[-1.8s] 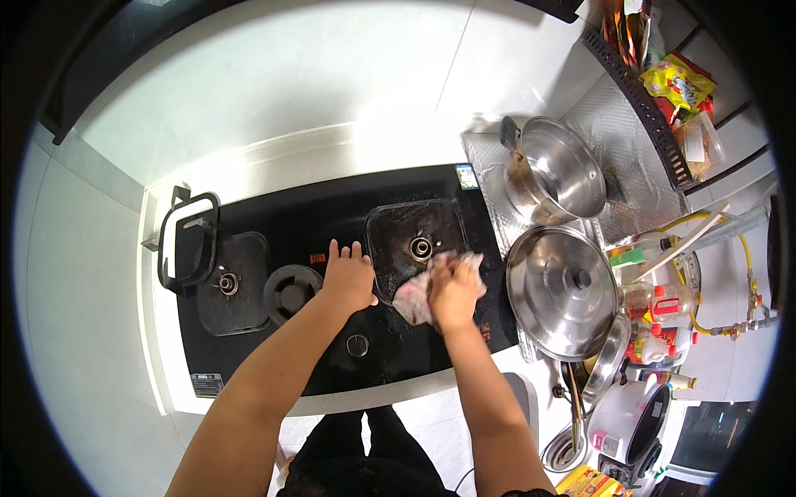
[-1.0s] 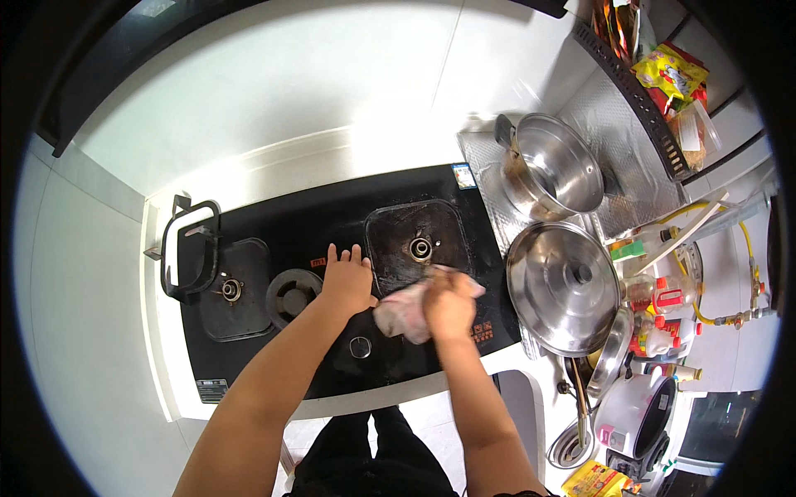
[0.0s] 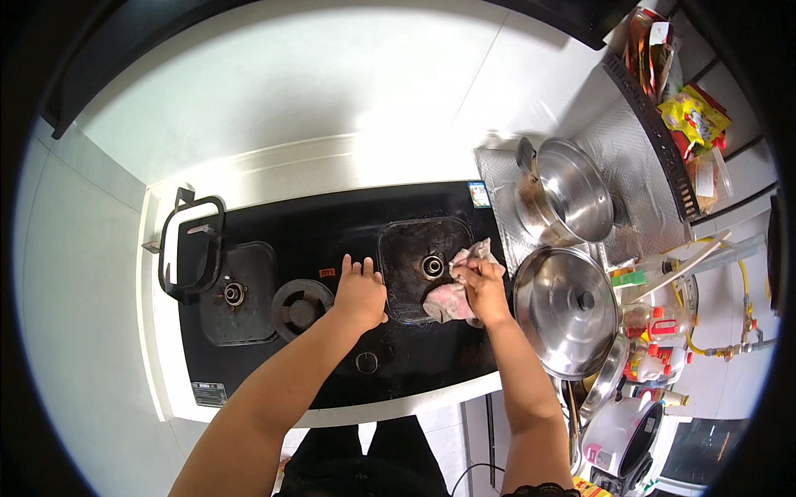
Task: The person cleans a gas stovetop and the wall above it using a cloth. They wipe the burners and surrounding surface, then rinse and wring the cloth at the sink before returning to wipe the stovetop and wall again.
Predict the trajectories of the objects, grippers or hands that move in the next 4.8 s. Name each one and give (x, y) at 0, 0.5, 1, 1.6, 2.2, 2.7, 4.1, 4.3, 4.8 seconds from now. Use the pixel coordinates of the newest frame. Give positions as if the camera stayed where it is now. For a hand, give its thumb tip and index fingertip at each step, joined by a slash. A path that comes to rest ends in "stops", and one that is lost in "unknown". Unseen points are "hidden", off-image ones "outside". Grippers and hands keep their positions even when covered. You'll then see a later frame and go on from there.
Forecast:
pink-grey cleaning cloth: (459, 290) (457, 275) (456, 257) (466, 261) (436, 215) (459, 205) (488, 343) (421, 355) (475, 371)
left hand: (381, 316)/(373, 275) (381, 320)/(371, 276) (382, 320)/(370, 275) (382, 317)/(373, 276) (384, 318)/(373, 274) (383, 317)/(373, 273) (380, 311)/(375, 279) (386, 317)/(385, 293) (300, 406)/(296, 389)
right hand: (467, 282)/(456, 271) (457, 263)/(443, 262) (451, 259)/(436, 258) (456, 246)/(445, 245) (425, 214)/(413, 209) (459, 213)/(453, 192) (478, 366)/(481, 341) (394, 388)/(398, 362) (457, 377)/(477, 357)

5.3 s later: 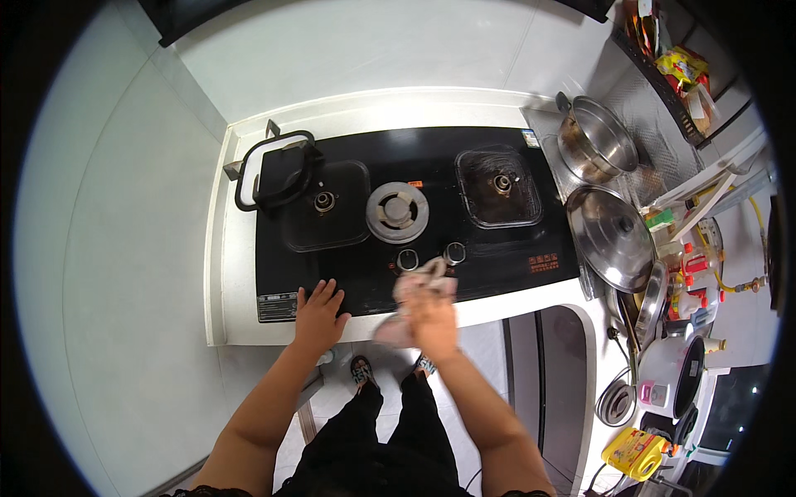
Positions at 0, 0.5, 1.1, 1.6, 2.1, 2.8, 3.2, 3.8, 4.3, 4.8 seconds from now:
pink-grey cleaning cloth: (417, 298) (352, 298) (356, 292) (404, 305) (477, 252) (418, 157) (514, 158) (523, 51) (465, 68) (405, 33)
left hand: (345, 317)/(340, 292) (290, 313)/(284, 295) (280, 313)/(274, 296) (306, 297)/(302, 279) (445, 320)/(453, 302) (485, 296)/(485, 279) (472, 220)/(463, 189) (460, 223)/(437, 182) stops
right hand: (411, 317)/(409, 289) (324, 326)/(331, 295) (335, 297)/(357, 267) (408, 322)/(398, 293) (471, 270)/(464, 249) (402, 170)/(397, 143) (507, 148)/(515, 132) (543, 47)/(553, 49) (475, 52)/(484, 58) (409, 56)/(394, 44)

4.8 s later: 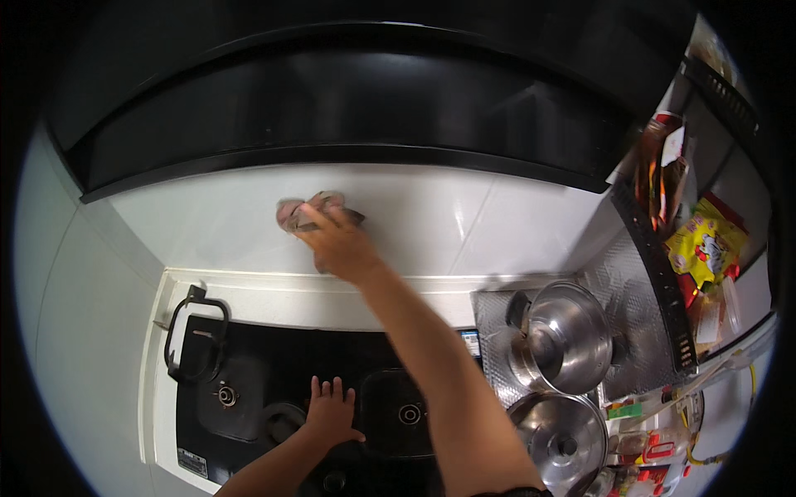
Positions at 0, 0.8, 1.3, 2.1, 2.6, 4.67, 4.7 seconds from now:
pink-grey cleaning cloth: (313, 214) (486, 229) (287, 232) (308, 203) (163, 204) (410, 196) (417, 210)
left hand: (362, 438)/(347, 389) (358, 438)/(344, 389) (361, 432)/(351, 391) (193, 256)/(170, 209) (166, 269)/(144, 229) (251, 228)/(205, 171) (257, 228)/(205, 169)
right hand: (314, 248)/(298, 231) (490, 213)/(519, 217) (291, 266)/(286, 236) (299, 229)/(307, 205) (171, 240)/(158, 217) (370, 203)/(421, 186) (372, 209)/(425, 195)

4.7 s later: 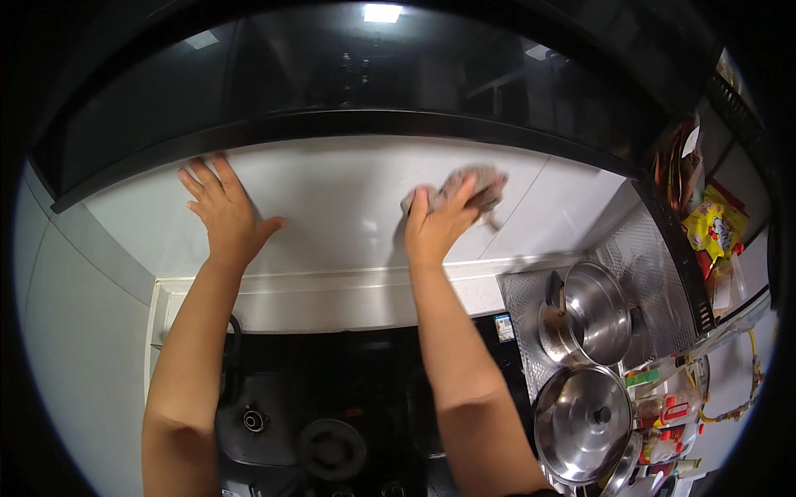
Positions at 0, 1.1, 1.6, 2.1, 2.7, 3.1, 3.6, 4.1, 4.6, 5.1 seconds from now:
pink-grey cleaning cloth: (463, 193) (416, 178) (391, 271) (438, 274) (360, 275) (350, 269) (319, 274) (354, 284) (324, 290) (356, 292)
left hand: (278, 219)/(215, 151) (209, 229)/(223, 167) (207, 235)/(219, 167) (238, 235)/(249, 191) (316, 285)/(334, 285) (319, 288)/(335, 285) (316, 287)/(314, 288) (317, 290)/(337, 288) (313, 285)/(323, 282) (316, 289)/(333, 286)
right hand: (414, 192)/(471, 177) (366, 189)/(404, 165) (400, 282)/(394, 279) (415, 270)/(446, 260) (348, 289)/(354, 271) (358, 272)/(354, 255) (321, 292)/(307, 282) (365, 285)/(354, 268) (326, 305)/(309, 293) (369, 291)/(358, 273)

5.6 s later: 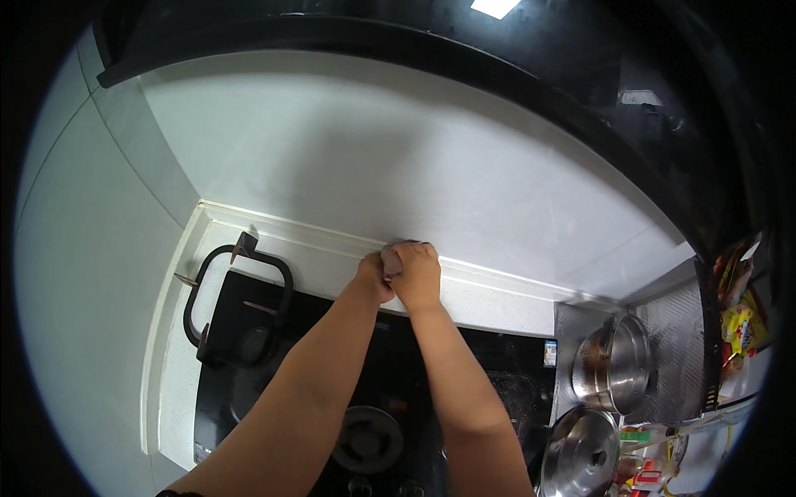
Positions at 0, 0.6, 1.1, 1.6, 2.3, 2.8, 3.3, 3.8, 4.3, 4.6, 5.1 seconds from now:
pink-grey cleaning cloth: (398, 260) (423, 269) (474, 286) (353, 270) (471, 303) (346, 268) (494, 304) (478, 300) (405, 282) (384, 291) outside
left hand: (390, 258)/(397, 255) (391, 258)/(400, 260) (349, 256)/(365, 259) (301, 231)/(321, 236) (296, 239)/(321, 246) (293, 242)/(316, 246) (330, 285)/(351, 288) (339, 300)/(360, 302) (305, 335)/(329, 333) (301, 344)/(327, 343) outside
right hand: (400, 268)/(393, 252) (417, 271)/(423, 265) (475, 289)/(483, 275) (322, 289)/(322, 263) (478, 321)/(473, 304) (339, 281)/(336, 265) (496, 315)/(490, 304) (484, 312)/(481, 298) (398, 291)/(405, 280) (414, 296)/(398, 282) outside

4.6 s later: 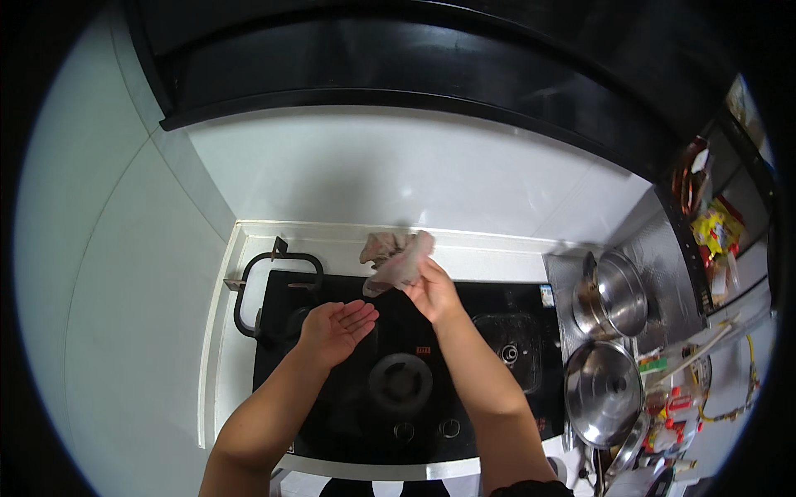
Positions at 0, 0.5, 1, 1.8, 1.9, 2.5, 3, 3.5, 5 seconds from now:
pink-grey cleaning cloth: (397, 260) (506, 450) outside hidden hidden hidden outside stops
left hand: (341, 306)/(361, 303) (501, 416)/(513, 421) outside unknown
right hand: (420, 258)/(406, 252) (546, 461)/(514, 436) outside unknown

